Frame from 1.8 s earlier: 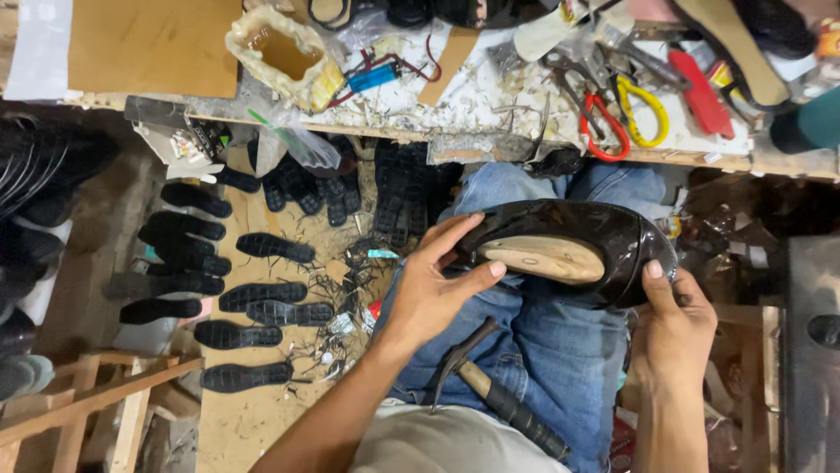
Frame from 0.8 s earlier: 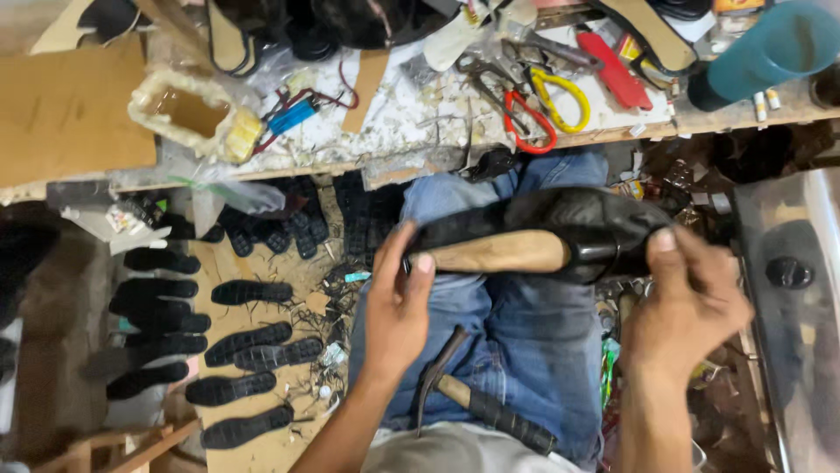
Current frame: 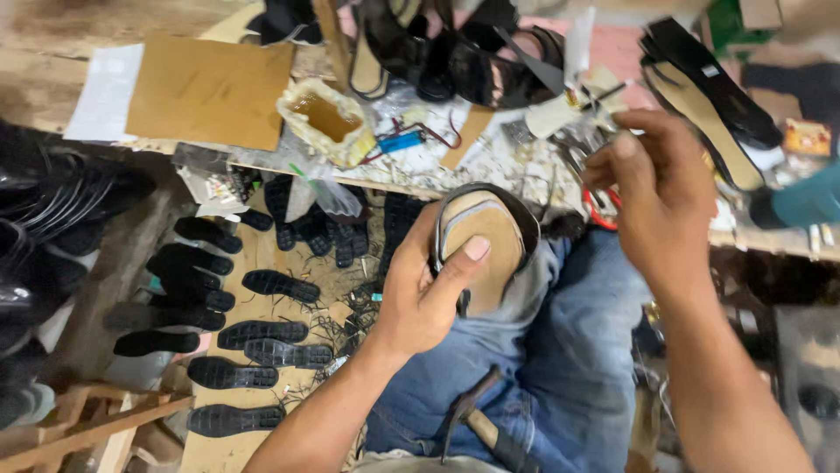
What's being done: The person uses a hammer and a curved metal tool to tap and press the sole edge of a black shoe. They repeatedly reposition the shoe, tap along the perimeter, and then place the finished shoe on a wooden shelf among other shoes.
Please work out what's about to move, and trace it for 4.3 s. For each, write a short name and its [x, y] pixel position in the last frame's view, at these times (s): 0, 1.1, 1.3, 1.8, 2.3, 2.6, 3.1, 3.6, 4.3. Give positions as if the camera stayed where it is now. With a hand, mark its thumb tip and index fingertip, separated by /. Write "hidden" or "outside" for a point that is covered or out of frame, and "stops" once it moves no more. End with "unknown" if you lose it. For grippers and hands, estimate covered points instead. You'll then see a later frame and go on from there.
black shoe on a wooden last: [483, 243] [565, 293] [573, 359] [573, 378] [528, 313] [535, 297] [551, 325] [526, 298] [443, 289]
dark metal lasting pincers: [574, 155] [682, 373] [686, 458] [665, 458] [566, 340] [609, 357] [608, 348] [572, 312] [461, 289]
left hand: [477, 249]/[481, 210] [592, 325]/[603, 274] [618, 434]/[645, 376] [615, 453]/[644, 403] [541, 325]/[557, 294] [534, 304]/[539, 263] [566, 334]/[591, 307] [539, 307]/[541, 266] [430, 261]/[457, 236]
right hand: [620, 140]/[620, 127] [682, 388]/[668, 378] outside outside [555, 352]/[573, 341] [648, 437]/[640, 370] [608, 397]/[647, 428] [556, 337]/[585, 332] [482, 322]/[489, 302]

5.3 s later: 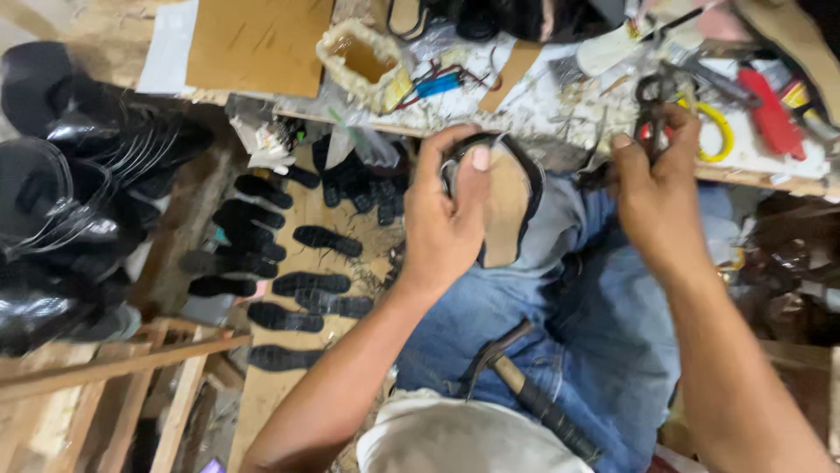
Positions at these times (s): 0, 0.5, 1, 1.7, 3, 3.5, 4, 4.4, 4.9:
black shoe on a wooden last: [499, 197] [610, 189] [650, 291] [675, 322] [648, 300] [541, 278] [542, 244] [527, 326] [534, 344]
dark metal lasting pincers: [652, 118] [701, 100] stops
hammer with black-wrapped handle: [525, 392] [525, 392] [530, 380] outside [693, 387] [526, 401] stops
left hand: [477, 159]/[468, 135] [601, 117]/[597, 117] [680, 231]/[680, 221] [699, 288]/[720, 260] [667, 295]/[689, 235] [539, 230]/[569, 111] [482, 206]/[507, 188] [496, 274]/[516, 268] [493, 275]/[505, 288]
right hand: [629, 149]/[652, 121] [696, 166]/[704, 174] [504, 395]/[504, 358] [796, 289]/[829, 338] [650, 365]/[666, 354] [649, 350]/[606, 305] [559, 342]/[598, 300] [590, 295]/[573, 272] [601, 301]/[595, 284]

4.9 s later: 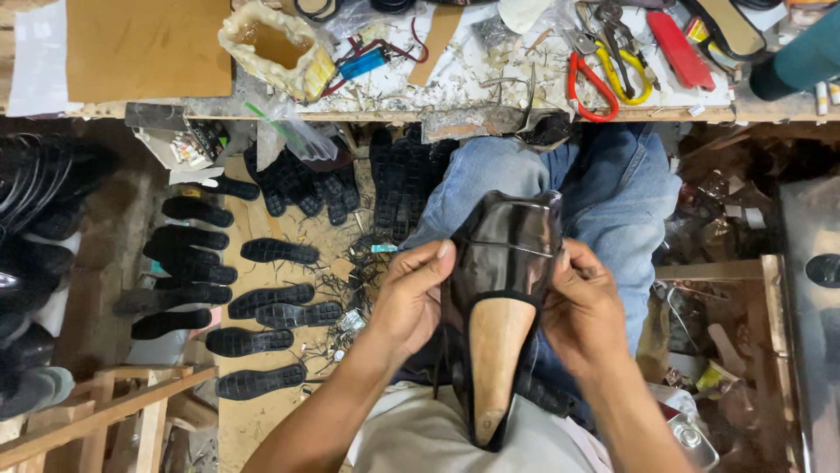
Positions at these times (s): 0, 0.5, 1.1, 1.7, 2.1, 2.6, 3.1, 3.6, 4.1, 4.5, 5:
black shoe on a wooden last: [501, 309] [484, 195] [487, 215] [463, 194] [483, 186] [475, 198] [474, 210] [433, 177] [452, 220] [500, 194] [482, 184]
dark metal lasting pincers: [617, 46] [617, 46] [617, 46] [628, 40] [578, 152] [488, 192] [514, 188] [491, 213] [472, 264] [511, 258] [468, 233]
left hand: [450, 248]/[464, 258] [512, 257]/[538, 242] [484, 235]/[503, 174] [456, 188]/[438, 157] [474, 195]/[448, 156] [471, 206]/[448, 158] [460, 205]/[449, 170] [426, 224]/[407, 166] [420, 275]/[410, 235] [472, 264]/[470, 215] [444, 239]/[436, 194]
right hand: [557, 254]/[548, 239] [554, 199]/[561, 181] [524, 235]/[506, 200] [641, 58]/[664, 55] [559, 168]/[568, 152] [498, 215]/[507, 204] [506, 209]/[522, 197] [481, 238]/[484, 223] [470, 283]/[483, 273] [517, 279]/[538, 279] [479, 260]/[495, 252]

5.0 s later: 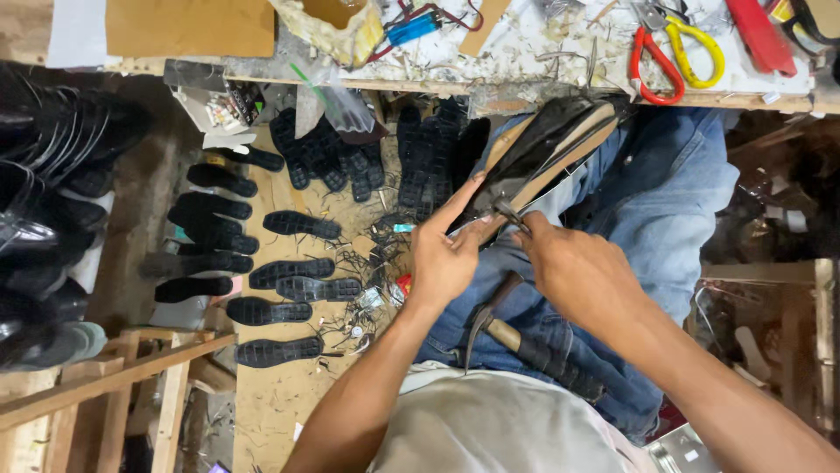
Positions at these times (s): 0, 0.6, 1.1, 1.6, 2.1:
dark metal lasting pincers: [512, 215] [536, 234] [521, 217] [542, 240] [521, 232]
left hand: [485, 220]/[481, 173] [497, 209]/[490, 168] [486, 207]/[483, 170] [477, 204]/[465, 162] [491, 231]/[492, 164]
right hand: [519, 244]/[535, 237] [563, 257]/[555, 235] [524, 237]/[530, 217] [547, 260]/[555, 251] [519, 249]/[535, 239]

